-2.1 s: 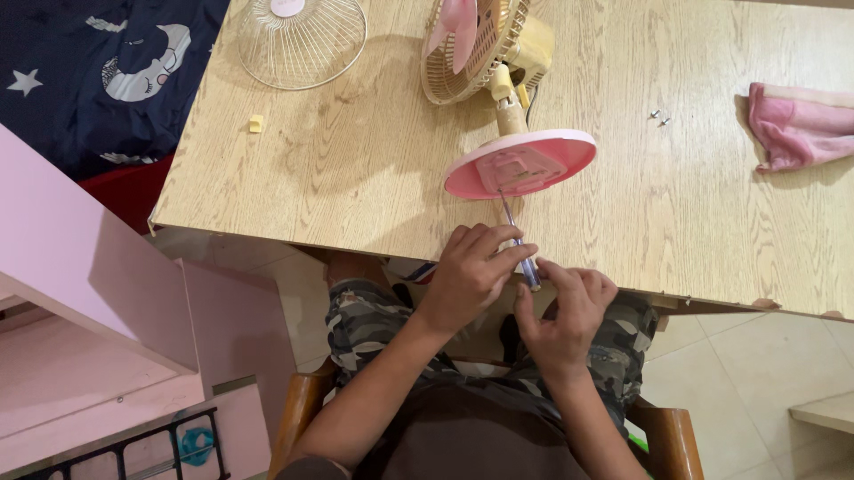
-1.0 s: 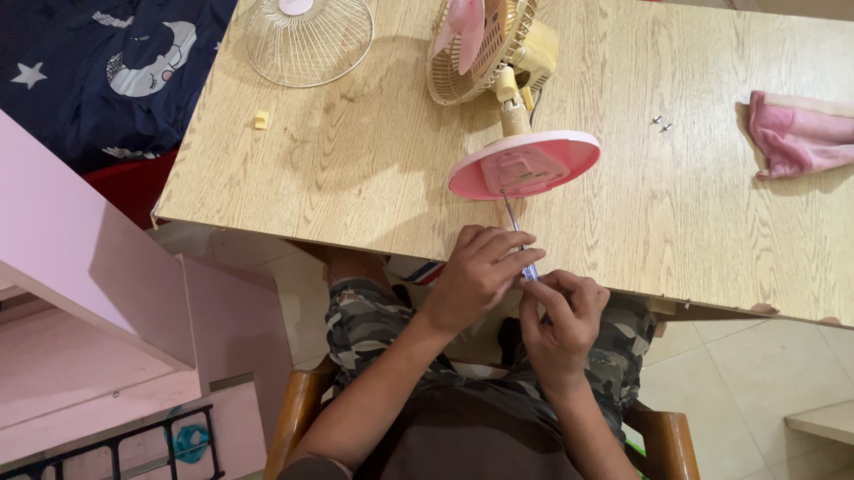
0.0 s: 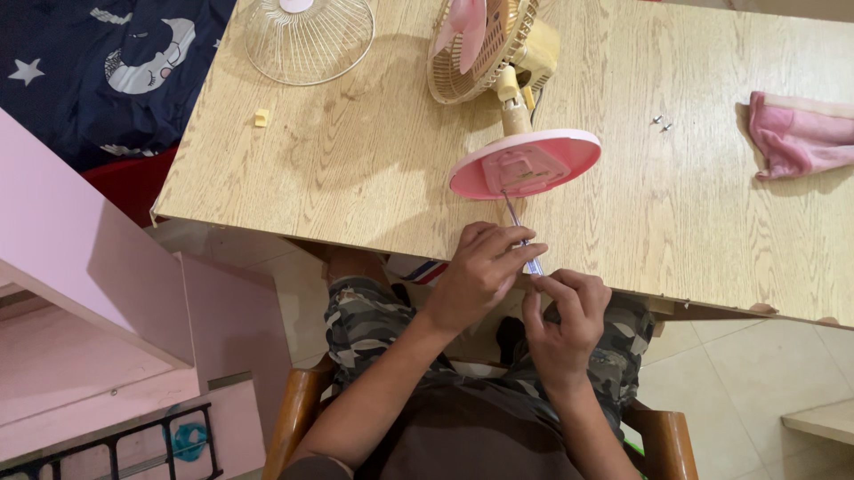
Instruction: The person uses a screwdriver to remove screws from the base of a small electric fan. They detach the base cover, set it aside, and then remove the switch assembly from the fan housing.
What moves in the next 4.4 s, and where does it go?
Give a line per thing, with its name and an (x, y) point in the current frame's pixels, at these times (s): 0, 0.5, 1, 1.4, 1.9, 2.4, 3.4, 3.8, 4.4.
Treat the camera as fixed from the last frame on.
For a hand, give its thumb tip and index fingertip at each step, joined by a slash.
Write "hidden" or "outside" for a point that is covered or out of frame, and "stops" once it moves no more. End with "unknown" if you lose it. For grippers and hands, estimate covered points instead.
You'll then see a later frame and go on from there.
clear purple-handled screwdriver: (524, 245) (523, 247) (527, 248) (527, 246) (526, 250) (525, 248) (525, 248) (521, 246) (497, 258)
left hand: (518, 269)/(542, 246) (523, 268)/(534, 250) (526, 264)/(539, 248) (523, 265)/(538, 247) (527, 261)/(535, 241) (529, 260)/(533, 244) (523, 266)/(539, 245) (515, 268)/(537, 244) (488, 268)/(507, 251)
right hand: (531, 288)/(537, 279) (528, 282)/(546, 277) (534, 287)/(548, 271) (536, 284)/(538, 274) (531, 284)/(540, 271) (532, 286)/(543, 261) (534, 282)/(544, 270) (525, 289)/(531, 277) (509, 201)/(516, 203)

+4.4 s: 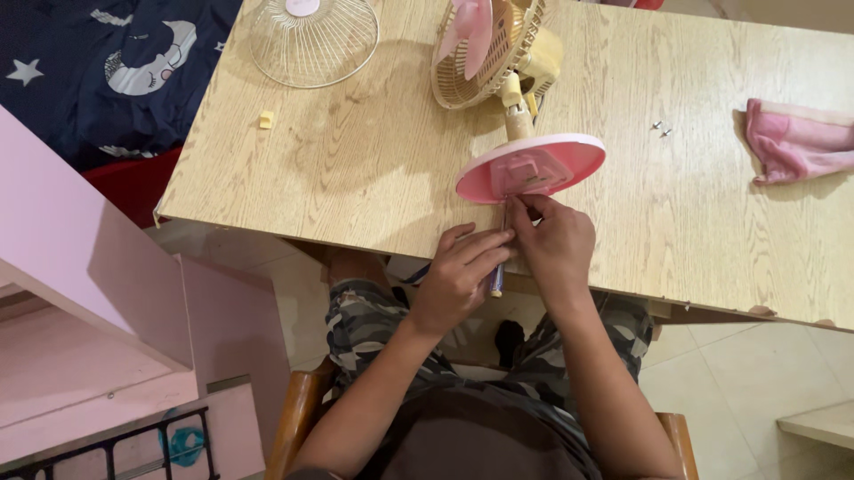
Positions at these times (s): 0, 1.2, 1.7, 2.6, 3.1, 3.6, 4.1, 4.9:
clear purple-handled screwdriver: (500, 256) (475, 247) (476, 245) (554, 242) (588, 216) (590, 213) (563, 239) (641, 229)
left hand: (492, 266)/(510, 249) (470, 257)/(487, 237) (471, 257)/(490, 236) (544, 257)/(574, 240) (566, 229)/(603, 214) (570, 227)/(607, 211) (545, 253)/(586, 228) (481, 183)/(448, 135)
right hand: (512, 200)/(518, 202) (502, 194)/(511, 195) (505, 208)/(516, 206) (630, 197)/(632, 191) (669, 133)/(672, 123) (666, 142)/(674, 123) (618, 254)/(620, 233) (680, 217)/(659, 221)

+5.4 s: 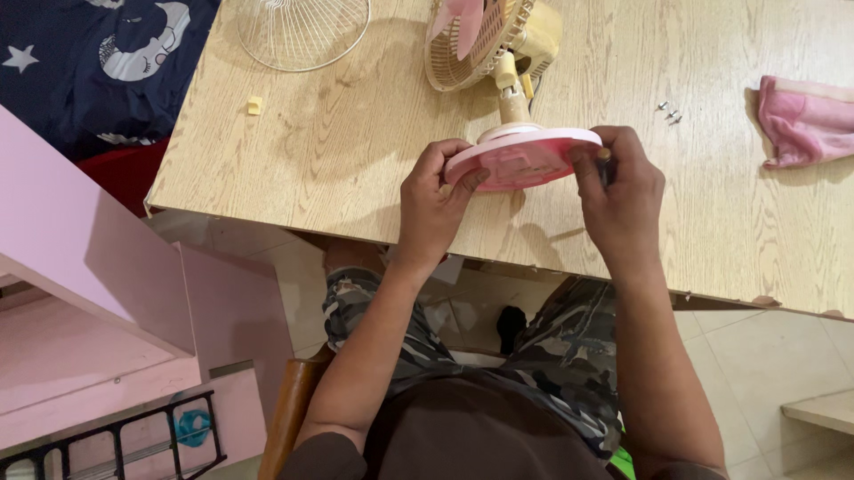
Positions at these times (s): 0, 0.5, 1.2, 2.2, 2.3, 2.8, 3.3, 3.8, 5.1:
clear purple-handled screwdriver: (603, 157) (616, 195) hidden hidden hidden hidden hidden hidden hidden
round pink fan base cover: (522, 160) (531, 199) (541, 242) (605, 212) (608, 209) (621, 211) (554, 255) (353, 229) (297, 146)
left hand: (487, 170)/(471, 151) (487, 212)/(479, 193) (470, 271)/(511, 241) (575, 272)/(580, 201) (581, 264)/(584, 195) (579, 266)/(598, 220) (516, 329)/(526, 274) (338, 302)/(336, 252) (306, 202)/(298, 158)
right hand: (578, 146)/(587, 139) (588, 184)/(590, 173) (597, 238)/(578, 210) (638, 242)/(649, 195) (641, 238)/(652, 191) (637, 282)/(639, 221) (573, 335)/(578, 273) (384, 299)/(377, 244) (334, 231)/(332, 199)

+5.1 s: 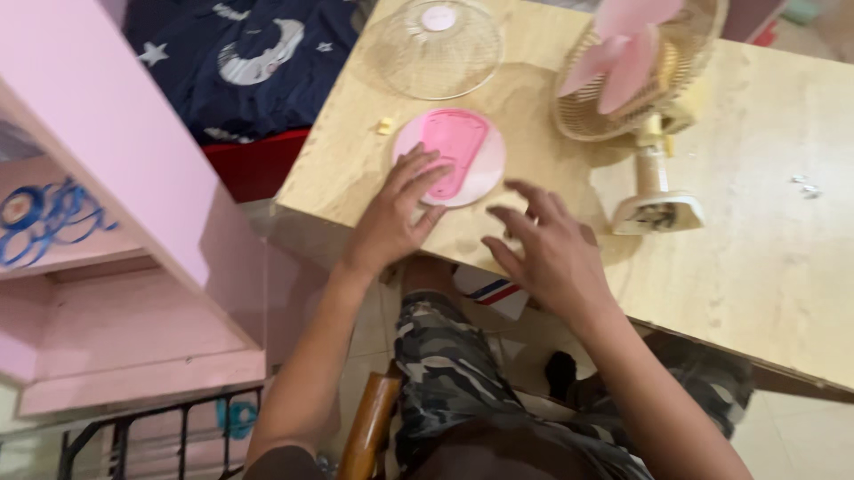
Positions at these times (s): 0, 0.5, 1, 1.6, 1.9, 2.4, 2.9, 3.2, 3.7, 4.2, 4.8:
clear purple-handled screwdriver: hidden (725, 266) (717, 225) (782, 169) (802, 183) (832, 232) (800, 219) (824, 217) (814, 250) (811, 240) (833, 230)
round pink fan base cover: (448, 156) (468, 151) stops
small cream fan with pink blades: (647, 117) (647, 117) (649, 111) (669, 88) (677, 84) (683, 122) (673, 129) (687, 121) (676, 124) (691, 112) (677, 123)
brown rectangular switch plate: hidden hidden hidden (728, 73) (746, 69) (766, 113) (763, 129) (791, 116) (771, 118) (794, 105) (765, 120)
left hand: (446, 210)/(451, 167) (625, 232)/(621, 183) (671, 192)/(682, 159) (702, 107)/(704, 53) (703, 142)/(715, 61) (742, 146)/(741, 85) (755, 138)/(741, 113) (737, 185)/(739, 86) (711, 205)/(693, 118) (722, 213)/(734, 120) (698, 234)/(691, 137)
right hand: (487, 242)/(491, 211) (685, 240)/(698, 227) (693, 215)/(701, 198) (750, 143)/(755, 131) (765, 154)/(770, 139) (786, 195)/(828, 152) (774, 194)/(790, 134) (788, 182)/(805, 130) (742, 213)/(770, 197) (745, 199)/(772, 175) (775, 193)/(822, 159)

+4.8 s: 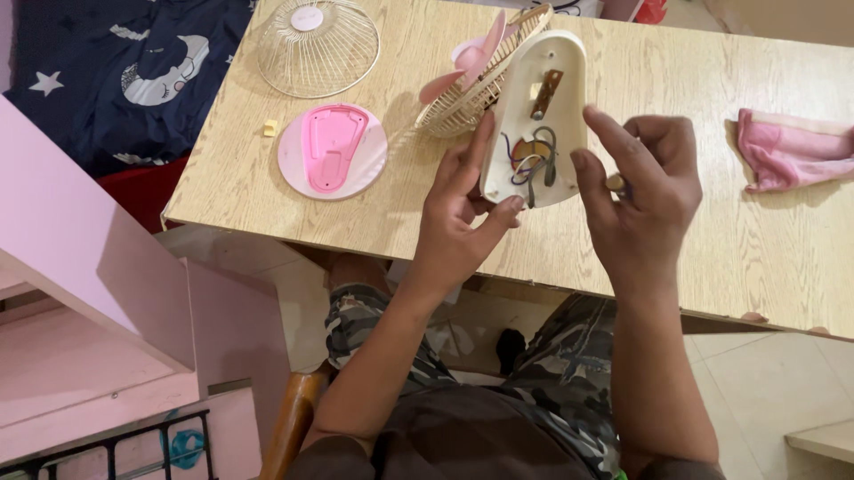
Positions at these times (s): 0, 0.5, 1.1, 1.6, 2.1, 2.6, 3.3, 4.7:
clear purple-handled screwdriver: (617, 184) (585, 165) (599, 181) (692, 236) (626, 194) (609, 192) (607, 165) (583, 193)
brown rectangular switch plate: (546, 93) (544, 98) (548, 104) (556, 96) (552, 97) (551, 98) (556, 78) (544, 100)
left hand: (520, 202)/(490, 114) (519, 201)/(496, 116) (509, 162)/(513, 115) (514, 155)/(545, 95) (517, 151)/(541, 99) (517, 154)/(540, 104) (553, 137)/(540, 102) (570, 171)/(568, 148)
right hand: (573, 157)/(594, 123) (552, 129)/(563, 93) (563, 147)/(574, 105) (681, 263)/(683, 214) (624, 205)/(653, 202) (616, 204)/(636, 200) (591, 179)/(654, 182) (568, 232)/(626, 228)

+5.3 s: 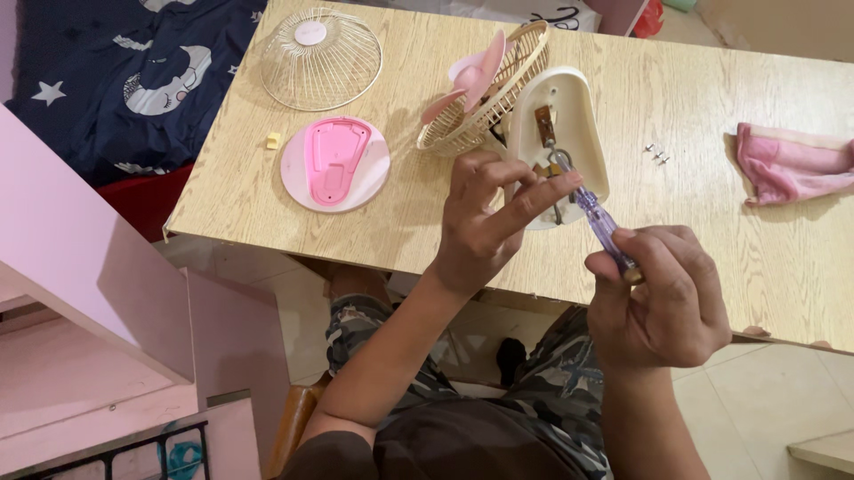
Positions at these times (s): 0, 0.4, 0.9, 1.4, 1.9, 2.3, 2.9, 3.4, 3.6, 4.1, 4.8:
left hand: (536, 186)/(576, 173) (532, 195)/(578, 182) (539, 201)/(577, 181) (539, 192)/(574, 175) (550, 186)/(571, 172) (573, 194)/(580, 175) (575, 198)/(573, 176) (573, 198)/(572, 181) (568, 200)/(570, 181) (568, 200)/(565, 181) (560, 191)/(563, 172)
right hand: (589, 249)/(632, 231) (599, 244)/(621, 237) (615, 248)/(629, 260) (591, 260)/(624, 250) (619, 250)/(630, 269) (631, 245)/(638, 268) (601, 252)/(602, 263) (592, 257)/(634, 277) (607, 258)/(617, 279) (596, 247)/(618, 267) (609, 250)/(639, 267)

